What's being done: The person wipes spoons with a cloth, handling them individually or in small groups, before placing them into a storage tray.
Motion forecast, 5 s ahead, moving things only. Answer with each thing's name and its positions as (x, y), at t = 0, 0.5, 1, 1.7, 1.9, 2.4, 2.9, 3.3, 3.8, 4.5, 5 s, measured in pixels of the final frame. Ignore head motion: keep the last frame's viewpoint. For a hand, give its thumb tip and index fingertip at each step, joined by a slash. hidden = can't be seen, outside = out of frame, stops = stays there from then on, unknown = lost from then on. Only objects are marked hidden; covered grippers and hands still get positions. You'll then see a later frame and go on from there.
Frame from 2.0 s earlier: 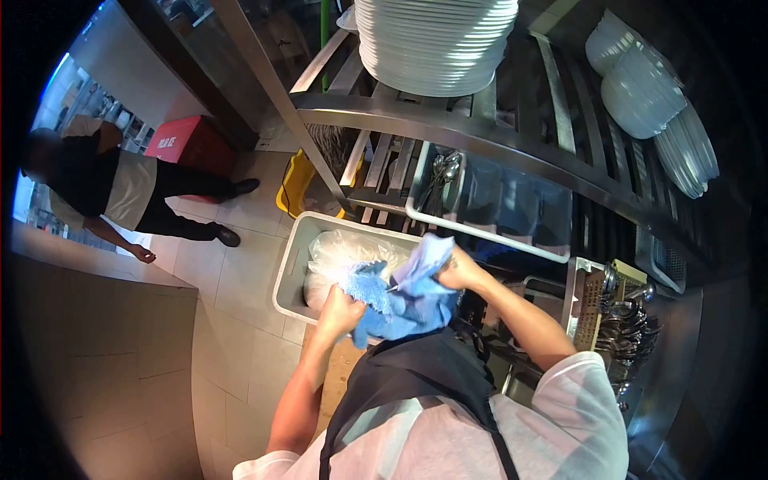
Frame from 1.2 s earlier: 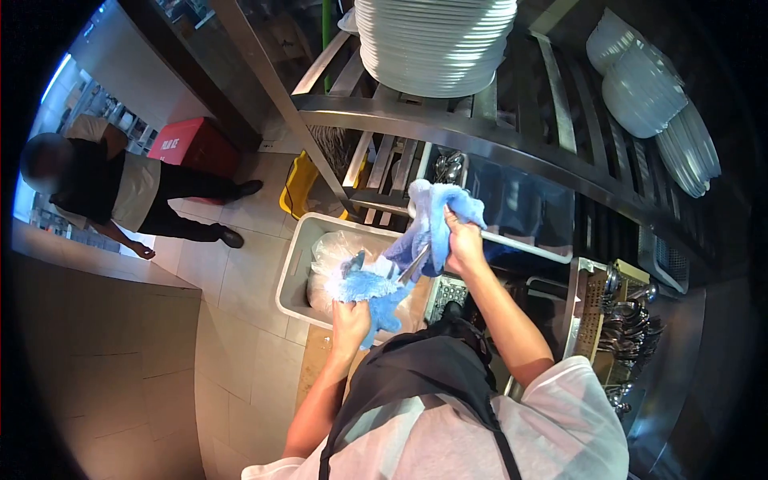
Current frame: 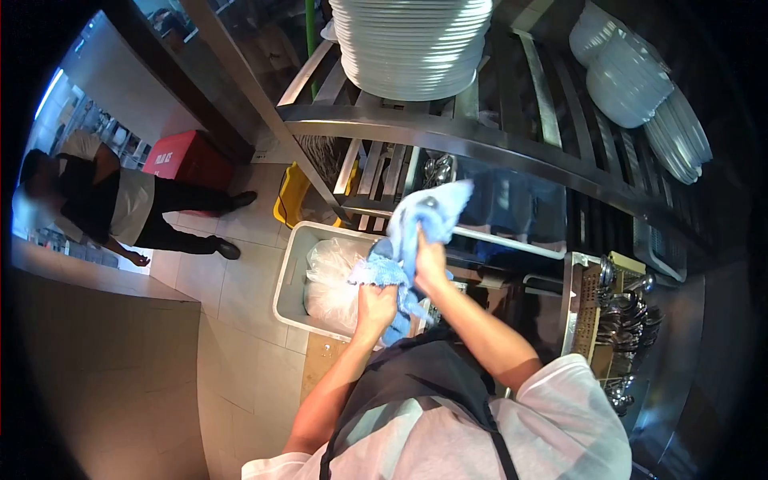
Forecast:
blue cloth: (410, 250) (406, 289) (404, 280) (401, 251) (388, 257) (394, 278) (384, 305) (361, 334) (332, 363) (337, 357) (337, 352)
metal spoon: (425, 216) (414, 252) (404, 286) (427, 230) (390, 268) (421, 233) hidden hidden hidden hidden hidden
left hand: (391, 278)/(397, 275) (372, 296)/(382, 290) (371, 314)/(381, 310) (376, 293)/(382, 290) (367, 294)/(375, 292) (390, 285)/(394, 282) (374, 306)/(379, 300) (345, 350)/(353, 341) (323, 384)/(330, 373) (324, 378)/(333, 368) (325, 372)/(335, 359)
right hand: (415, 229)/(410, 222) (428, 238)/(413, 249) (427, 254)/(423, 249) (421, 231)/(423, 225) (410, 224)/(407, 220) (402, 256)/(402, 250) (390, 282)/(384, 286) (407, 222)/(406, 228) (420, 169)/(425, 171) (414, 199)/(420, 206) (428, 198)/(431, 209)

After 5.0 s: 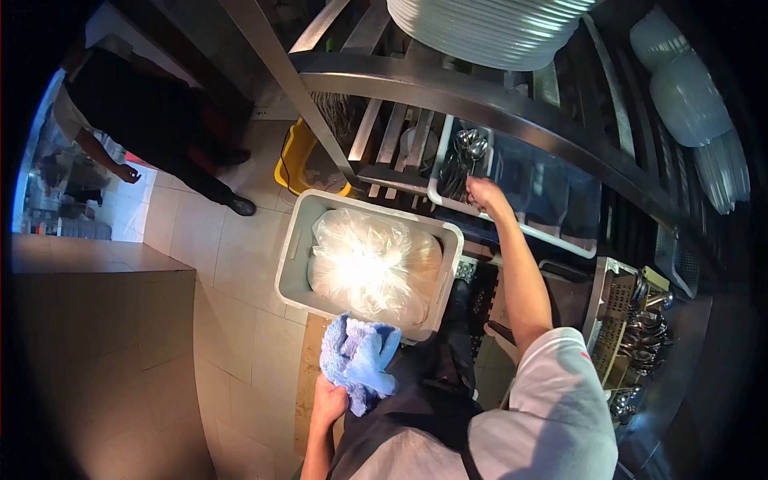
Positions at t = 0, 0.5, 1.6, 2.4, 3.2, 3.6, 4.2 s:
blue cloth: (359, 360) hidden outside outside (283, 472) (282, 466) (289, 456)
right hand: (466, 179)/(469, 192) (445, 251)/(443, 247) (636, 371)/(642, 381) (645, 328)/(660, 346) (645, 319)/(661, 326) (641, 322)/(653, 320) (634, 323)/(653, 324)

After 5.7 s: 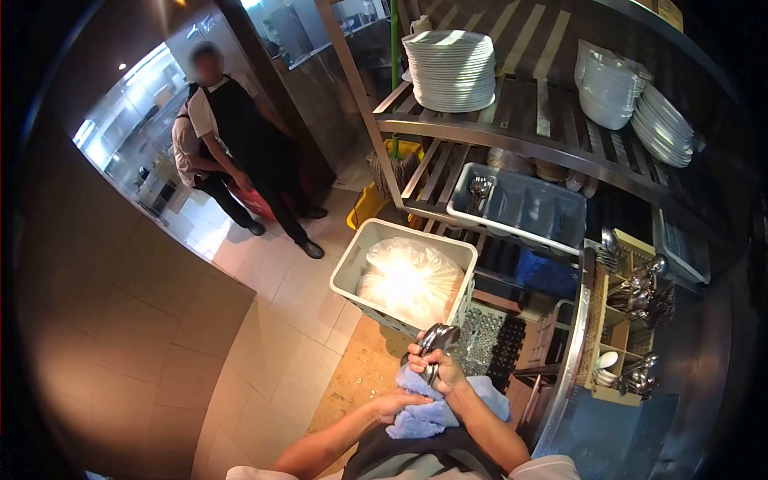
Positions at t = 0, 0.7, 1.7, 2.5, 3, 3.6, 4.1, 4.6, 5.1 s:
blue cloth: (434, 408) (428, 352) (438, 270) (456, 255) (424, 231) (432, 248) (434, 244) (437, 230) (452, 229)
bunch of metal spoons: (437, 346) (395, 274) (312, 202) (390, 203) (419, 205) (411, 221) (417, 217) (406, 213) (413, 215)
left hand: (430, 400)/(437, 394) (422, 329)/(425, 322) (323, 240)/(331, 238) (400, 231)/(404, 235) (425, 235)/(430, 237) (415, 259)/(418, 256) (424, 248)/(427, 249) (423, 244)/(426, 244) (431, 247)/(431, 249)
right hand: (431, 358)/(423, 336) (443, 392)/(438, 396) (516, 296)/(517, 282) (522, 234)/(516, 229) (452, 218)/(450, 213) (448, 234)/(446, 213) (458, 202)/(463, 200) (473, 187)/(468, 187) (476, 198)/(484, 190)

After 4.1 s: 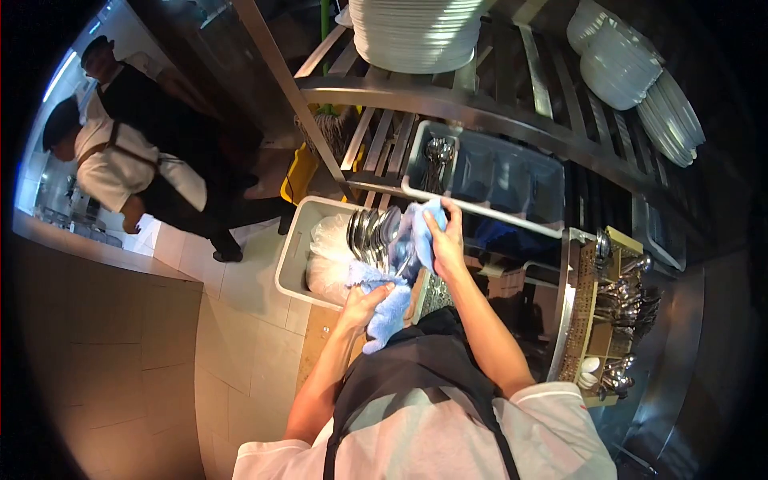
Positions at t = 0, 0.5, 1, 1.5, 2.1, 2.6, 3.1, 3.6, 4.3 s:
blue cloth: (402, 276) (405, 257) (423, 250) (422, 249) (400, 246) (408, 221) (411, 215) (410, 229) (407, 248)
bunch of metal spoons: (374, 240) (360, 236) (368, 236) (366, 230) (354, 219) (360, 208) (361, 208) (371, 202) (381, 208)
metal spoon: hidden (408, 253) (422, 247) (421, 244) (407, 246) (412, 227) (412, 222) (412, 226) hidden
left hand: (391, 287)/(394, 283) (389, 281)/(392, 279) (398, 281)/(399, 280) (396, 276)/(399, 277) (383, 264)/(385, 271) (395, 243)/(399, 253) (397, 249)/(397, 255) (400, 242)/(400, 251) (395, 239)/(398, 239)
right hand: (430, 212)/(434, 204) (451, 190)/(442, 185) (452, 201)/(460, 184) (462, 193)/(446, 187) (446, 200)/(431, 194) (429, 180)/(423, 172) (435, 170)/(429, 167) (433, 181)/(428, 183) (413, 205)/(405, 211)

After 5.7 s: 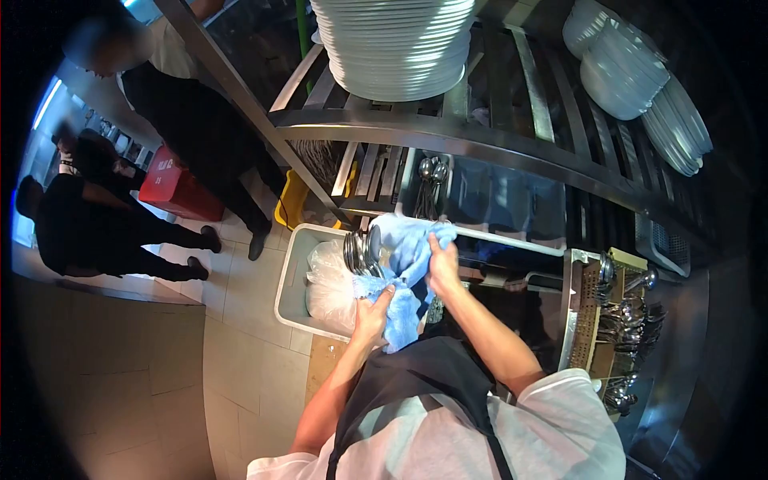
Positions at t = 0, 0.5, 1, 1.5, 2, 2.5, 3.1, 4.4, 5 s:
blue cloth: (404, 270) (398, 284) (397, 294) (411, 276) (412, 273) (399, 265) (401, 287) (413, 269) (417, 276)
bunch of metal spoons: (362, 253) (365, 246) (379, 248) (381, 243) (356, 240) (361, 242) (383, 244) (383, 242) (373, 240)
metal spoon: hidden hidden hidden (413, 263) (412, 260) (425, 224) hidden hidden hidden
left hand: (390, 288)/(392, 294) (389, 283)/(393, 284) (391, 282)/(394, 279) (398, 290)/(398, 282) (385, 280)/(387, 282) (390, 275)/(394, 278) (393, 275)/(399, 274) (401, 288)/(401, 279) (399, 284)/(400, 286)
right hand: (440, 230)/(431, 227) (404, 255)/(399, 256) (400, 248)/(394, 254) (438, 219)/(439, 216) (441, 221)/(439, 219) (418, 235)/(415, 235) (414, 235)/(399, 241) (442, 225)/(445, 201) (450, 217)/(445, 217)

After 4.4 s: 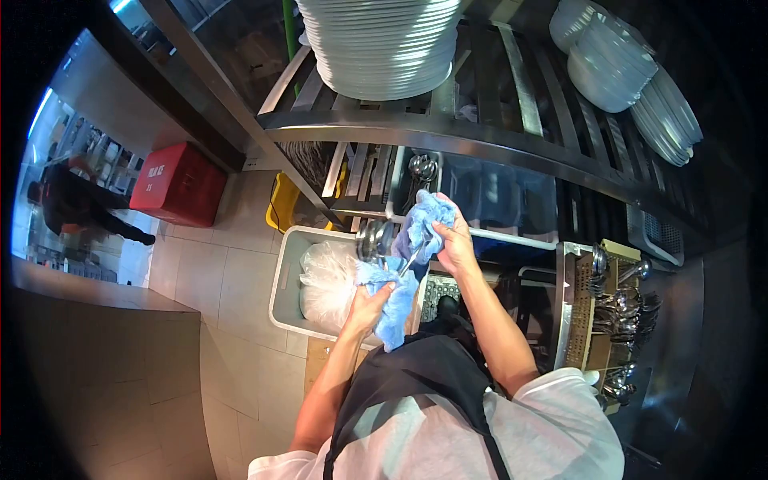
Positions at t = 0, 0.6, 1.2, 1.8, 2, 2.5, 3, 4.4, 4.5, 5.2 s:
blue cloth: (406, 266) (409, 274) (396, 273) (402, 282) (392, 290) (398, 281) (393, 271) (399, 280) (393, 282) (387, 280)
bunch of metal spoons: (374, 241) (365, 240) (364, 241) (369, 254) (372, 251) (389, 248) (359, 246) (370, 253) (367, 250) (381, 245)
metal spoon: (409, 262) (413, 259) (421, 218) hidden hidden hidden hidden hidden hidden hidden
left hand: (394, 287)/(393, 278) (392, 282)/(393, 285) (391, 280)/(394, 284) (384, 283)/(390, 285) (383, 285)/(387, 281) (405, 292)/(404, 284) (378, 288)/(376, 279) (379, 279)/(385, 286) (376, 278)/(381, 281) (391, 285)/(394, 282)
right hand: (432, 222)/(435, 198) (440, 214)/(435, 214) (411, 233)/(402, 235) (417, 222)/(402, 232) (410, 237)/(392, 236) (408, 229)/(406, 219) (429, 246)/(421, 226) (420, 216)/(399, 230) (419, 225)/(393, 236) (403, 222)/(397, 217)

